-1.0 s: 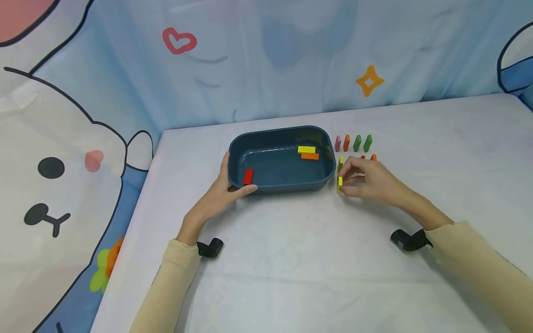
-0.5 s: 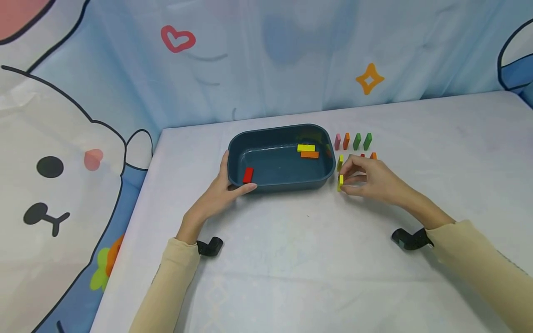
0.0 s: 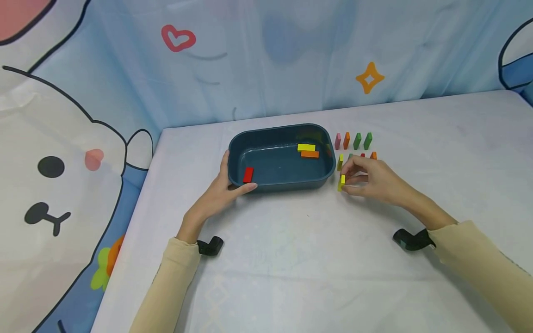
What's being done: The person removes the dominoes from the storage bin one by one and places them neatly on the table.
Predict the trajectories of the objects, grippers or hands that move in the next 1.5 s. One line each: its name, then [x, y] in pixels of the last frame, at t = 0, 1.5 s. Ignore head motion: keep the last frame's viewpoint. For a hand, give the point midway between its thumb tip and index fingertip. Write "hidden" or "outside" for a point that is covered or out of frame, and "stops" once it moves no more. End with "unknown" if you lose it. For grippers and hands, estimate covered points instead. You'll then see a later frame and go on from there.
right hand: [355, 182] [323, 139]

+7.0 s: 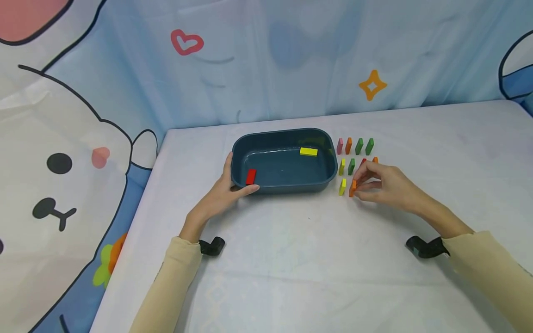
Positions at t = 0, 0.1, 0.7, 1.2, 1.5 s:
right hand: [367, 189] [368, 189] [377, 192] [364, 161] [332, 144]

